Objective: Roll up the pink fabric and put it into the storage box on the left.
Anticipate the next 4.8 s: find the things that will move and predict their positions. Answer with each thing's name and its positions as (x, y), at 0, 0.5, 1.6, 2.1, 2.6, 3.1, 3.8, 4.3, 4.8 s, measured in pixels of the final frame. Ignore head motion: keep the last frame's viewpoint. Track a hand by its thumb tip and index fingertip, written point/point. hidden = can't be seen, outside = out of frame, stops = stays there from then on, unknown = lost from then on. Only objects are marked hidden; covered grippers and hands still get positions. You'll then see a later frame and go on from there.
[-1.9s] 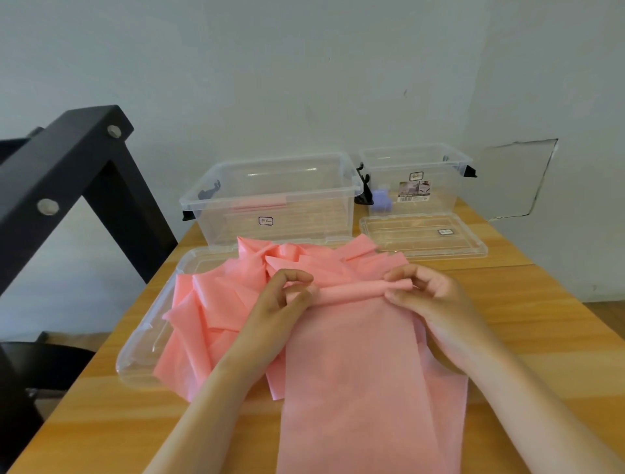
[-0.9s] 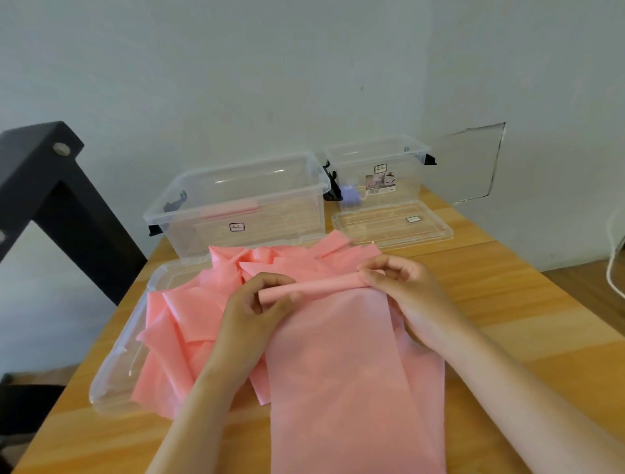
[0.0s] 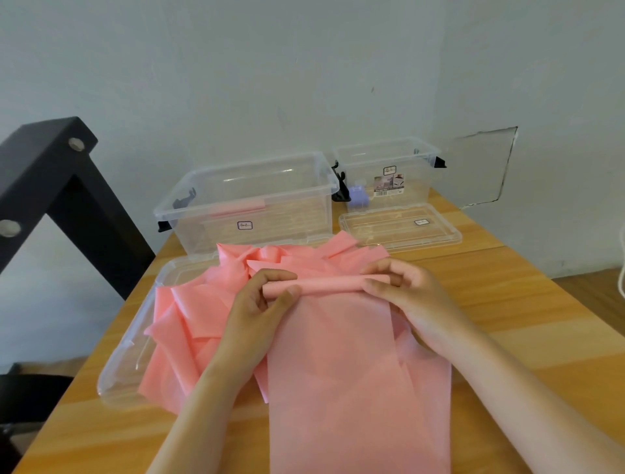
pink fabric strip: (327, 285) (319, 276) (328, 286) (330, 289) (328, 289) (328, 292) (336, 293) (332, 288) (329, 286)
left hand: (295, 287)/(297, 281) (282, 277)/(287, 276) (294, 281)/(288, 288) (296, 289)/(288, 279) (303, 293)/(297, 279) (307, 297)/(297, 279) (306, 293)/(308, 294) (303, 289)/(304, 285) (302, 291)/(297, 280)
right hand: (358, 283)/(360, 276) (368, 281)/(378, 261) (353, 287)/(362, 280) (353, 293)/(358, 282) (353, 293)/(355, 281) (355, 292)/(359, 284) (360, 297)/(366, 283) (362, 291)/(368, 278) (361, 285)/(364, 273)

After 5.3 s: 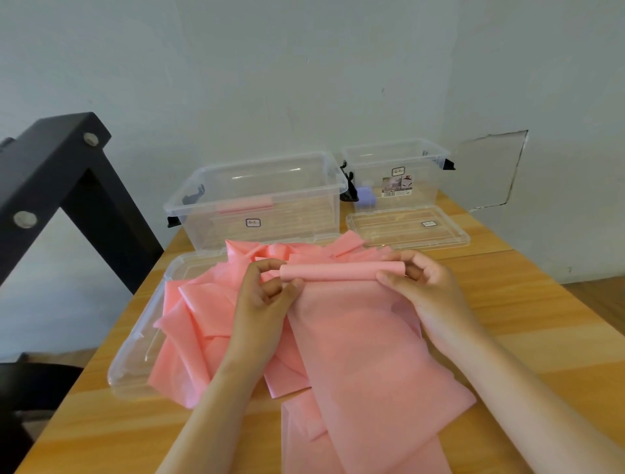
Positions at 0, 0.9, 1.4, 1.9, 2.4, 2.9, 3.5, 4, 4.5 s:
pink fabric strip: (342, 271) (338, 272) (342, 279) (340, 284) (345, 281) (340, 286) stops
left hand: (300, 279)/(290, 265) (284, 268)/(291, 284) (290, 274)/(297, 277) (297, 283)/(301, 265) (302, 286)/(310, 273) (302, 288)/(308, 272) (301, 286)/(308, 274) (300, 280)/(307, 276) (307, 284)/(309, 275)
right hand: (376, 273)/(381, 260) (374, 276)/(377, 266) (373, 281)/(380, 268) (373, 284)/(373, 277) (378, 282)/(371, 275) (370, 289)/(368, 274) (372, 290)/(368, 273) (366, 295)/(371, 274) (372, 289)/(380, 274)

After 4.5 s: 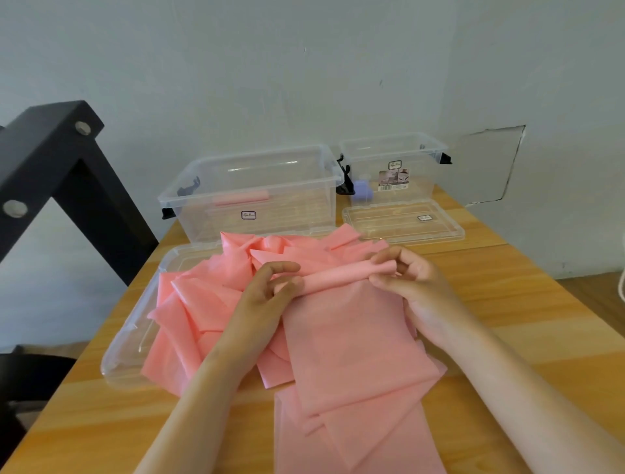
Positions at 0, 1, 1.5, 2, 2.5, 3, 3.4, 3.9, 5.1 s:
pink fabric strip: (336, 278) (330, 269) (333, 269) (329, 265) (333, 266) (341, 279) (336, 280) (336, 279) (338, 274)
left hand: (302, 275)/(304, 267) (302, 280)/(300, 269) (308, 286)/(304, 269) (295, 270)/(270, 266) (292, 271)/(277, 269) (297, 268)/(312, 274) (316, 287)/(301, 267) (313, 287)/(303, 265) (313, 276)/(312, 274)
right hand: (367, 281)/(374, 266) (368, 273)/(368, 250) (372, 271)/(363, 253) (366, 275)/(369, 254) (368, 274)/(364, 257) (367, 275)/(371, 265) (366, 275)/(370, 270) (367, 276)/(370, 267) (373, 279)/(381, 264)

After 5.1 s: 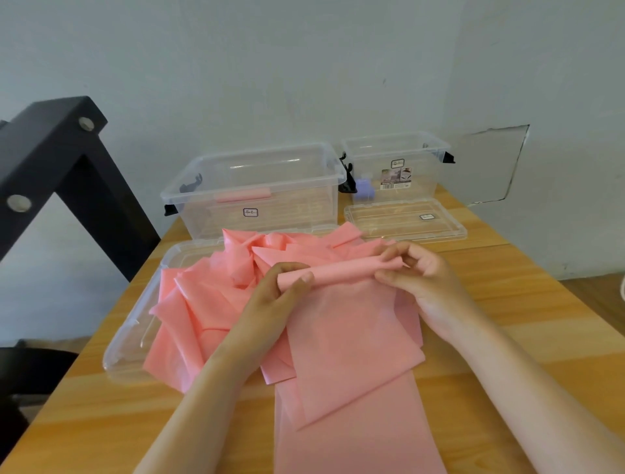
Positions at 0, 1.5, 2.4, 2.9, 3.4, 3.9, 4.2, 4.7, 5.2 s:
pink fabric strip: (340, 272) (337, 285) (325, 271) (331, 281) stops
left hand: (314, 273)/(314, 271) (318, 286)/(308, 274) (298, 270)/(295, 268) (312, 284)/(302, 269) (316, 286)/(305, 268) (323, 291)/(307, 276) (323, 284)/(310, 276) (317, 281)/(307, 271) (320, 295)/(315, 278)
right hand: (374, 277)/(383, 262) (363, 269)/(362, 262) (368, 270)/(380, 266) (361, 274)/(366, 266) (360, 281)/(367, 274) (362, 270)/(361, 275) (358, 292)/(368, 278) (361, 283)/(368, 271) (358, 278)/(356, 267)

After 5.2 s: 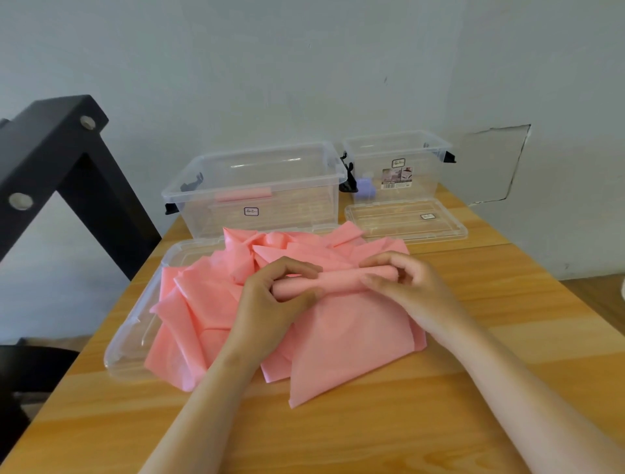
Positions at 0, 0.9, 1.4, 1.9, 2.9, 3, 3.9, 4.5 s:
pink fabric strip: (335, 281) (337, 291) (335, 288) (333, 282) (337, 261) (334, 259) stops
left hand: (321, 293)/(316, 277) (327, 300)/(318, 276) (322, 299)/(308, 271) (318, 290)/(303, 262) (304, 274)/(296, 255) (302, 271)/(298, 259) (294, 281)/(297, 258) (285, 275)/(292, 257)
right hand: (358, 277)/(357, 267) (353, 295)/(355, 280) (354, 298)/(351, 277) (352, 298)/(352, 276) (376, 256)/(377, 246) (375, 256)/(380, 239) (385, 247)/(388, 245) (382, 249)/(385, 255)

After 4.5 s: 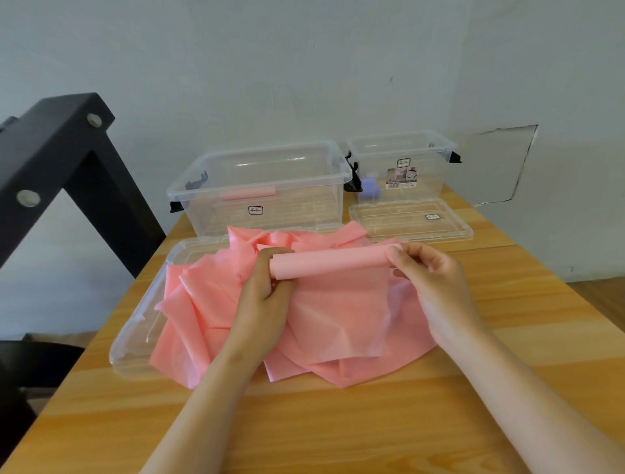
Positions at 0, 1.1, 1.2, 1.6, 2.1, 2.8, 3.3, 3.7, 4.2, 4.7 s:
pink fabric strip: (335, 261) (342, 273) (345, 272) (337, 273) (339, 274) (335, 264) (328, 263) (336, 264) (337, 274) (338, 272)
left hand: (290, 274)/(296, 256) (330, 291)/(313, 273) (332, 305)/(320, 273) (315, 269)/(312, 280) (330, 289)/(317, 275) (328, 283)/(302, 256) (305, 264)/(288, 265) (303, 263)/(290, 265) (307, 275)/(294, 248) (311, 273)/(304, 263)
right hand: (387, 249)/(391, 255) (377, 262)/(384, 254) (383, 255)/(391, 254) (364, 286)/(367, 241) (365, 269)/(372, 260) (373, 273)/(372, 256) (369, 267)/(374, 243) (379, 264)/(378, 244) (367, 273)/(364, 264) (363, 272)/(366, 250)

